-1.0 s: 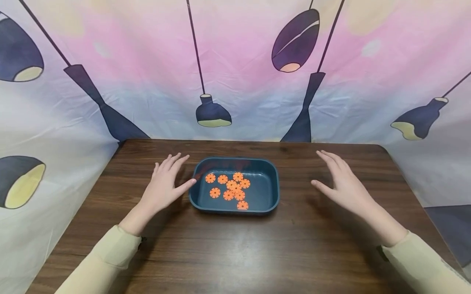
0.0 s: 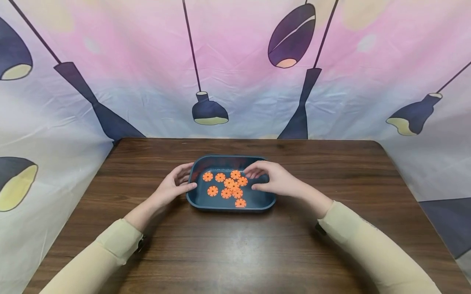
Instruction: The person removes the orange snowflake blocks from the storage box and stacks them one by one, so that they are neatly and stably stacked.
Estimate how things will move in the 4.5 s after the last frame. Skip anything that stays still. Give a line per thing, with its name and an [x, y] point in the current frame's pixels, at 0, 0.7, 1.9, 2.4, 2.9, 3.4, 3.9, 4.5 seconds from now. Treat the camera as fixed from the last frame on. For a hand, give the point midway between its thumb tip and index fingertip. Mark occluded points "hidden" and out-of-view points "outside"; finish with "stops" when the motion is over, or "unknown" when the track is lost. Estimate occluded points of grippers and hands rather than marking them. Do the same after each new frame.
orange snowflake block: [241, 203] [241, 203] [241, 202] [249, 181] [277, 176] [288, 187] [289, 190] [290, 191]
right hand: [242, 181] [231, 202] [233, 201] [244, 179] [273, 174] [284, 184] [285, 187] [284, 183]

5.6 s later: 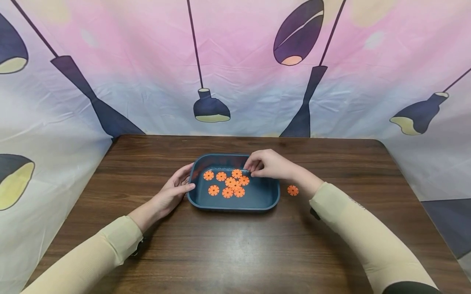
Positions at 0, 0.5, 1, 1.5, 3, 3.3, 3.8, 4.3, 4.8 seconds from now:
orange snowflake block: [235, 185] [235, 185] [235, 185] [234, 186] [254, 170] [272, 169] [293, 177] [293, 188] [293, 190]
right hand: [243, 173] [231, 179] [227, 182] [226, 186] [248, 167] [266, 166] [288, 174] [289, 183] [288, 185]

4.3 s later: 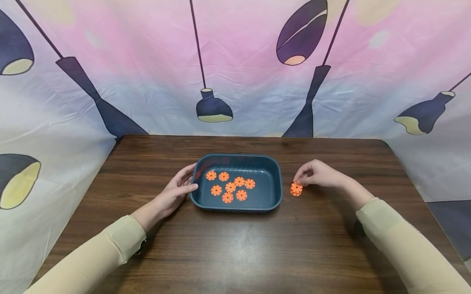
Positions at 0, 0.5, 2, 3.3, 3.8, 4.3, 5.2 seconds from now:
right hand: [291, 183] [291, 185] [279, 168] [243, 183] [242, 185] stops

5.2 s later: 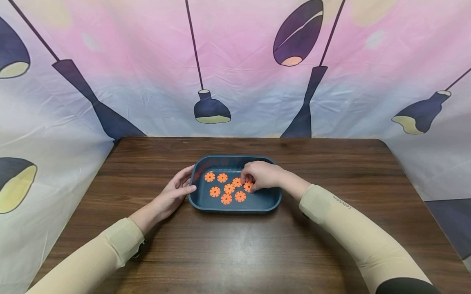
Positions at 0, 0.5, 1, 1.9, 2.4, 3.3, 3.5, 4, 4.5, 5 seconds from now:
orange snowflake block: [249, 187] [245, 184] [257, 171] [293, 184] [295, 190] stops
right hand: [241, 189] [239, 182] [251, 169] [288, 180] [290, 185] [290, 188] [290, 187] [287, 176] [271, 168] [248, 175]

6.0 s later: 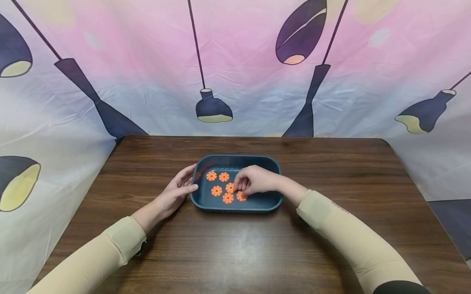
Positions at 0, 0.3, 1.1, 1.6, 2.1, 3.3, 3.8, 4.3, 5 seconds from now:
orange snowflake block: [241, 196] [242, 196] [243, 194] [251, 179] [279, 167] [296, 189] stops
right hand: [232, 193] [233, 196] [235, 195] [244, 176] [275, 164] [292, 184] [292, 185] [292, 186] [282, 169]

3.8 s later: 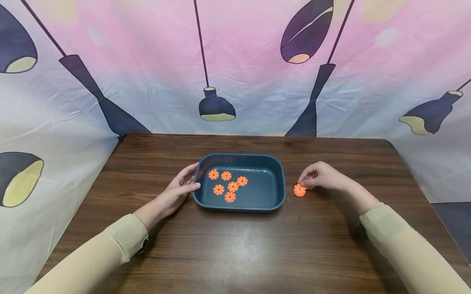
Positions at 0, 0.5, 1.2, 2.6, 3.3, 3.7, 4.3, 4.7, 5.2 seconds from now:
orange snowflake block: [242, 181] [242, 181] [242, 181] [242, 181] [242, 182] [242, 184] [245, 185] [250, 176] [268, 171]
right hand: [295, 185] [295, 186] [285, 168] [237, 179] [233, 182] [233, 185] [237, 184] [244, 175] [261, 168]

